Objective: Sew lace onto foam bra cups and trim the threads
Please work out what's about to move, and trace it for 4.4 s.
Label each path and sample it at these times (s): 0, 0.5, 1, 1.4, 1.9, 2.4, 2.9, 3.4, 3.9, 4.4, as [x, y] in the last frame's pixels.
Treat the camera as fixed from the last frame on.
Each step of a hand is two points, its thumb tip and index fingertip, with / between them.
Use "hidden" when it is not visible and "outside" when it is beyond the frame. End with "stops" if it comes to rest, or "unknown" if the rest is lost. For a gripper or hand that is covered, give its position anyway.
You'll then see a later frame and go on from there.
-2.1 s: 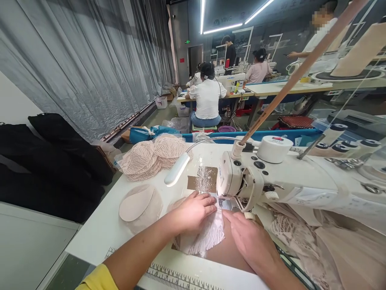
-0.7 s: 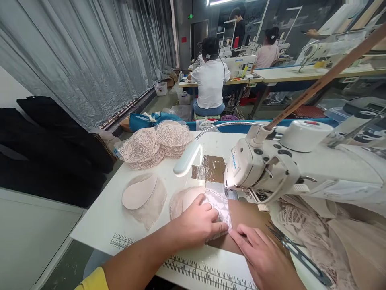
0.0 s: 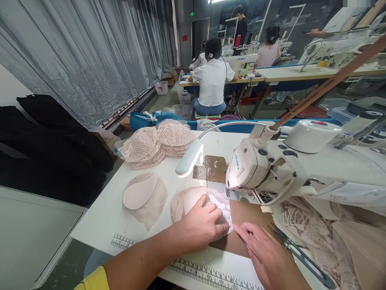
beige foam bra cup with lace: [201, 211] [201, 212] [201, 210] [201, 197] [200, 189] [201, 184] [200, 185] [207, 214] [206, 210] [206, 200]
left hand: [220, 228]/[229, 225] [218, 232]/[228, 220] [219, 229]/[230, 217] [216, 212]/[227, 202] [222, 206]/[229, 202] [218, 198]/[226, 194] [213, 195]/[218, 191] [219, 211]/[215, 209] [220, 211]/[229, 201] [221, 209]/[229, 201]
right hand: [252, 244]/[232, 227] [258, 247]/[230, 226] [254, 242]/[231, 226] [247, 222]/[229, 214] [247, 216]/[228, 202] [245, 210]/[229, 200] stops

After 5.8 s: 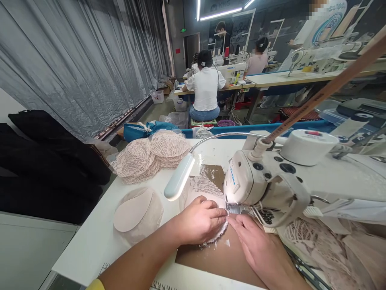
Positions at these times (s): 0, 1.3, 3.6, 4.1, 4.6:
beige foam bra cup with lace: [204, 208] [203, 203] [187, 186] stops
beige foam bra cup with lace: [138, 214] [138, 214] [149, 244] [215, 250] [223, 258]
left hand: [223, 227]/[229, 220] [225, 224]/[225, 222] [141, 230]/[142, 225] [210, 224]/[211, 222] [223, 237]/[224, 234]

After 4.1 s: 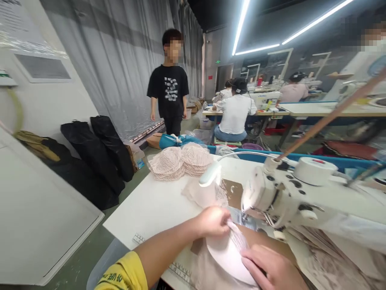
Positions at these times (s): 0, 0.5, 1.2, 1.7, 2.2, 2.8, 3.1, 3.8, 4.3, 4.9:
beige foam bra cup with lace: [228, 254] [236, 261] [230, 255] [224, 243] [223, 242] [220, 232] [220, 233] [220, 230] [223, 228] [224, 222]
left hand: [226, 231]/[227, 229] [238, 243]/[239, 242] [240, 244]/[247, 227] [231, 239]/[241, 231] [240, 247]/[240, 237] [234, 239]/[245, 231] [236, 242]/[248, 237] [233, 237]/[249, 230] [233, 234]/[248, 229] [238, 226]/[244, 220]

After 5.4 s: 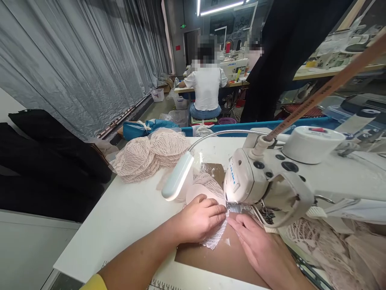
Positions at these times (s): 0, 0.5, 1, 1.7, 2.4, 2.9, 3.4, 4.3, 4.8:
beige foam bra cup with lace: [206, 209] [206, 209] [207, 207] [207, 206] [208, 205] [208, 204] [207, 199] [203, 195] [200, 219]
left hand: [219, 224]/[228, 216] [220, 226]/[229, 216] [226, 230]/[229, 216] [229, 241]/[227, 221] [225, 239]/[226, 231] [221, 226]/[229, 215] [221, 224]/[230, 214] [220, 217]/[219, 204] [226, 239]/[225, 226]
right hand: [245, 230]/[227, 219] [245, 227]/[229, 214] [246, 228]/[229, 214] [248, 240]/[231, 231] [247, 242]/[230, 232] [247, 244]/[228, 235] [249, 233]/[229, 223] [247, 226]/[230, 213] [251, 229]/[234, 216]

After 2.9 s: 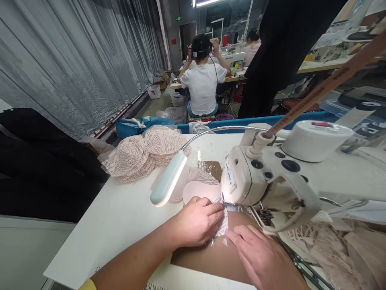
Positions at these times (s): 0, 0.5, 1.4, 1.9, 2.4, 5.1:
beige foam bra cup with lace: [204, 203] [203, 198] [199, 195] [196, 219] [197, 214] [210, 267]
left hand: [218, 226]/[226, 215] [218, 223]/[227, 213] [217, 217]/[216, 203] [223, 240]/[222, 226] [225, 236]/[228, 214] [212, 238]/[210, 230]
right hand: [245, 244]/[225, 235] [246, 232]/[227, 223] [244, 225]/[228, 212] [248, 228]/[231, 215] [244, 233]/[228, 221] [258, 253]/[241, 228]

